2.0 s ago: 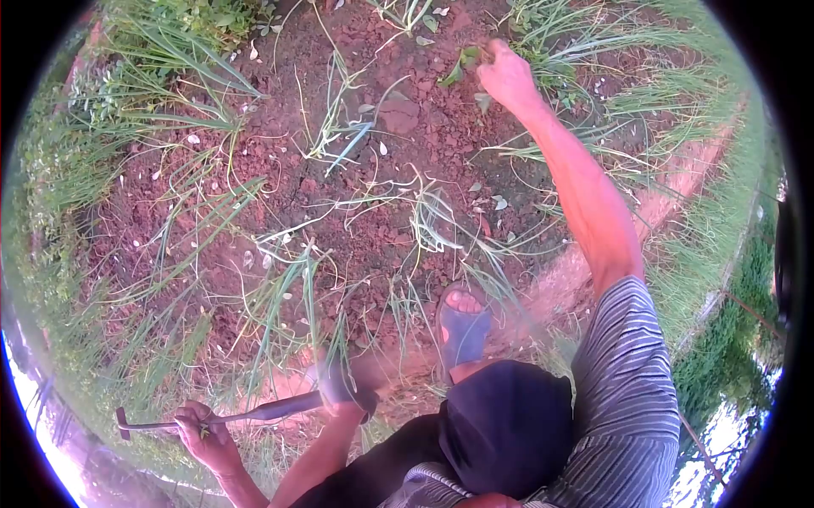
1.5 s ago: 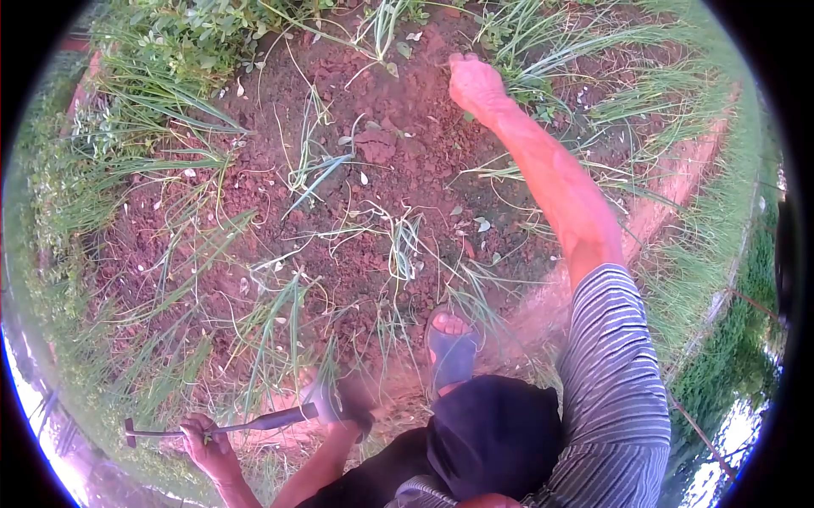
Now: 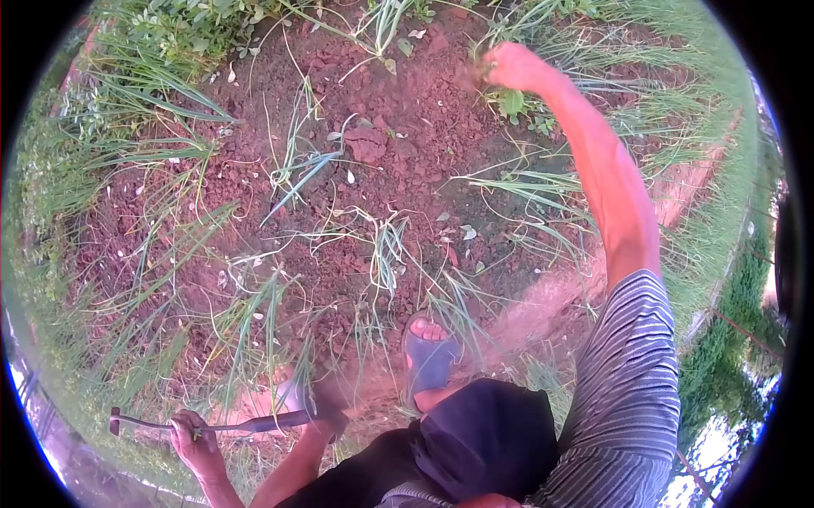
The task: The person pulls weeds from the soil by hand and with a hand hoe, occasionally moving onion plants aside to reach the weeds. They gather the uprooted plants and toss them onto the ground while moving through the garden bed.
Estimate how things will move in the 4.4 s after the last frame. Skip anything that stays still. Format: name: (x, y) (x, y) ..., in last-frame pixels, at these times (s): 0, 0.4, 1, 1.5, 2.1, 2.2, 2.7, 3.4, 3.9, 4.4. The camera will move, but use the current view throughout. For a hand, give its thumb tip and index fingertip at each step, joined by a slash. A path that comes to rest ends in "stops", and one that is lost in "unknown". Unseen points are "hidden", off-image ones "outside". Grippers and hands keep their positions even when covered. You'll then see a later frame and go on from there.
small metal hand hoe: (219, 427) (217, 425) (221, 416) (219, 421) (215, 432) (216, 435) (204, 429) (206, 428) (169, 364) (178, 403)
small bunch of broad-leaved weeds: (483, 70) (506, 79) (496, 101) (493, 99) (496, 103) (496, 105) (500, 105) (552, 67) (562, 369) (574, 462)
small green weed sprig: (197, 433) (198, 430) (200, 422) (200, 429) (201, 437) (200, 440) (187, 437) (187, 438) (150, 378) (149, 392)
left hand: (173, 418)/(192, 432) (187, 417)/(198, 427) (196, 412)/(197, 410) (195, 412)/(193, 410) (177, 421)/(193, 428) (181, 426)/(193, 431) (161, 423)/(176, 426) (163, 423)/(183, 426) (119, 355)/(140, 350) (117, 377)/(135, 373)
right hand: (496, 75)/(490, 68) (511, 70)/(507, 75) (502, 73)/(503, 72) (497, 77)/(495, 76) (495, 76)/(503, 77) (497, 76)/(503, 77) (496, 73)/(502, 74) (541, 47)/(543, 42) (567, 381)/(577, 361) (568, 467)/(570, 465)

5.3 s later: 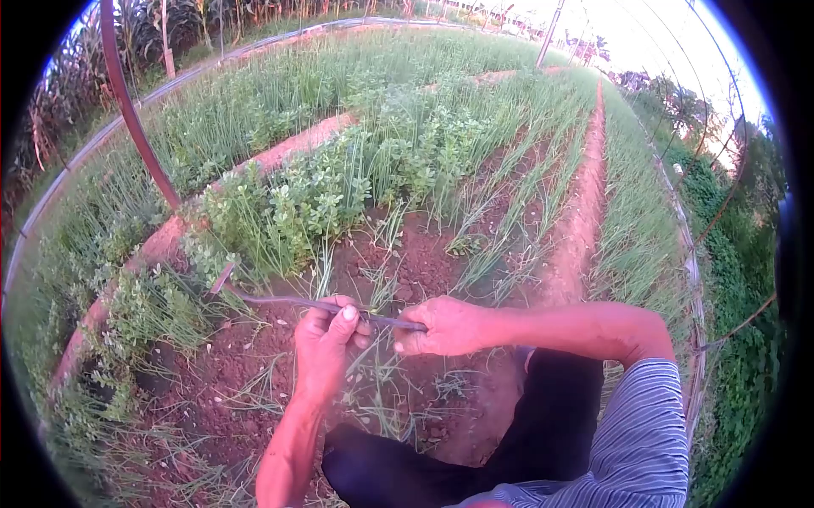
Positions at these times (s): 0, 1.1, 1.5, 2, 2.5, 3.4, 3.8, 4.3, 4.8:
small metal hand hoe: (328, 307) (579, 268) (562, 270) (556, 274) stops
bunch of leafy weeds with roots: (467, 243) (467, 243) (467, 243) (467, 243) (467, 242) (468, 234) (457, 254) (439, 256) (422, 286)
small green weed sprig: hidden hidden (417, 398) (468, 433) (475, 459) (474, 457) (472, 456) (473, 451) (479, 460)
left hand: (349, 307)/(350, 305) (355, 358)/(355, 380) (389, 378)/(400, 398) (428, 424)/(446, 434) (439, 459)/(461, 456) (439, 461)/(458, 456) (439, 459)/(457, 455) (438, 456)/(457, 453) (443, 472)/(464, 464)
right hand: (401, 350)/(413, 339) (572, 276)/(573, 282) (568, 282)/(566, 279) (481, 240)/(477, 236) (469, 242)/(468, 240) (461, 241)/(460, 242) (459, 261)/(453, 257) (445, 264)/(446, 262) (426, 286)/(417, 286)

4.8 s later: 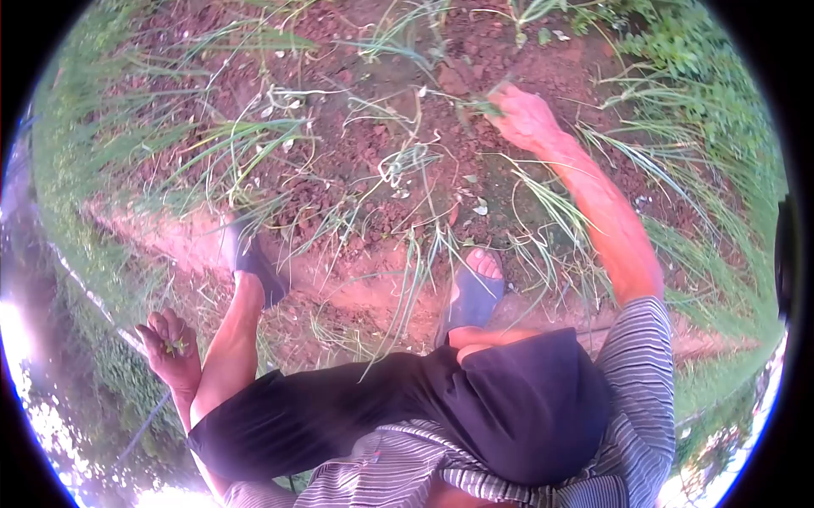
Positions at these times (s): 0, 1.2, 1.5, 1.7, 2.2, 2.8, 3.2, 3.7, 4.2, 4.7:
bunch of leafy weeds with roots: (481, 107) (432, 122) (558, 40) (582, 20) (578, 25) (609, 35) (605, 33) (599, 37) (629, 23) hidden
left hand: (137, 324)/(161, 334) (174, 360)/(185, 365) (217, 415)/(222, 411) (193, 417)/(214, 422) (125, 360)/(144, 370) (161, 338)/(177, 356) (165, 339)/(183, 361) (173, 337)/(190, 363) (169, 326)/(188, 352) (167, 334)/(188, 360)
right hand: (489, 113)/(484, 98) (459, 118)/(443, 108) (559, 61)/(565, 57) (567, 31)/(576, 30) (571, 43)/(578, 39) (604, 60)/(603, 45) (603, 51)/(605, 38) (592, 54)/(595, 58) (616, 40)/(614, 39) (634, 53)/(634, 52)

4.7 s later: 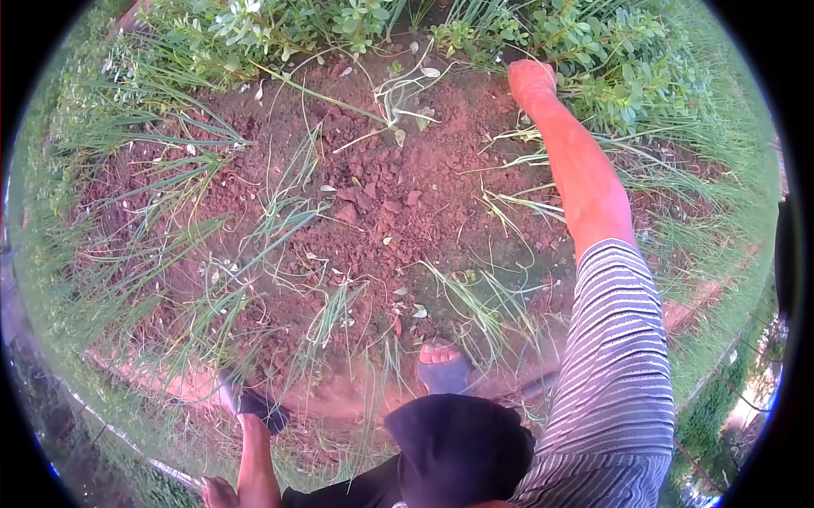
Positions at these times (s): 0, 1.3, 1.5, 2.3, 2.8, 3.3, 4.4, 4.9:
bunch of leafy weeds with roots: hidden hidden hidden hidden hidden (517, 75) (453, 72) (435, 42)

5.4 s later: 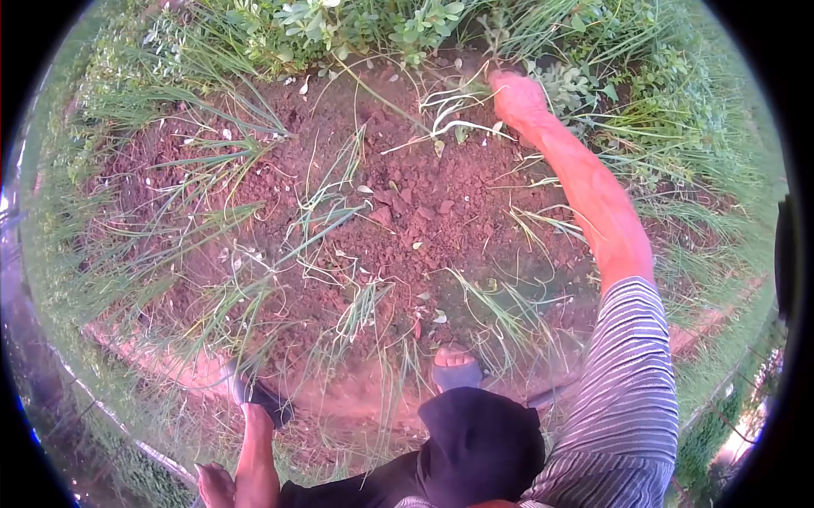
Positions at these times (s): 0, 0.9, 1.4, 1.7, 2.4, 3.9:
bunch of leafy weeds with roots: (491, 70) (539, 57) (483, 107) (484, 123) (683, 482) hidden
left hand: (207, 469)/(221, 477) outside/(321, 500) (316, 479)/(316, 461) (321, 465)/(319, 446) (505, 327)/(490, 305) (389, 382)/(387, 354)
right hand: (504, 93)/(500, 84) (566, 61)/(558, 42) (499, 121)/(498, 120) (506, 137)/(504, 134) (655, 453)/(660, 442) (506, 317)/(508, 316)

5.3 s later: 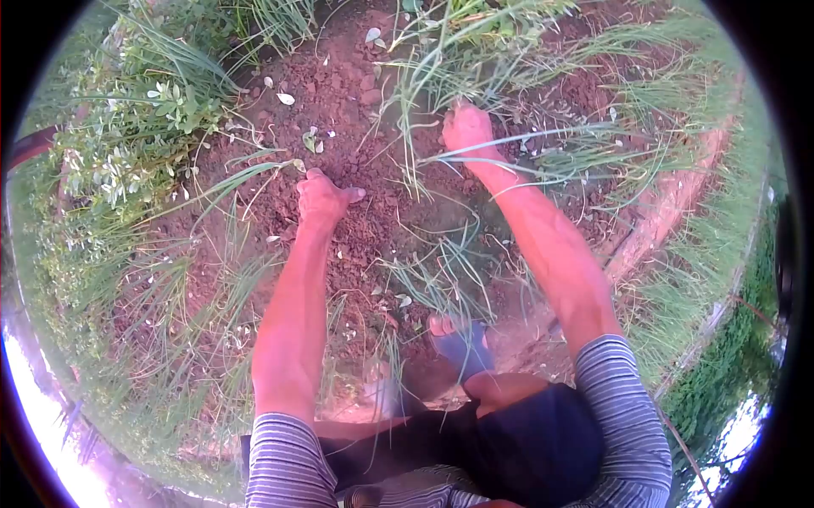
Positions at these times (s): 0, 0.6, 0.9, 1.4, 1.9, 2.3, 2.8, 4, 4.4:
bushy green weed clump: (499, 32) (499, 32) (499, 32) (499, 32) outside outside outside outside outside
right hand: (450, 117)/(450, 112) (414, 77)/(426, 75) (489, 59)/(480, 81) (450, 70)/(469, 69) (447, 51)/(458, 51) (427, 33)/(441, 45) (474, 36)/(467, 52) (413, 0)/(426, 2) outside

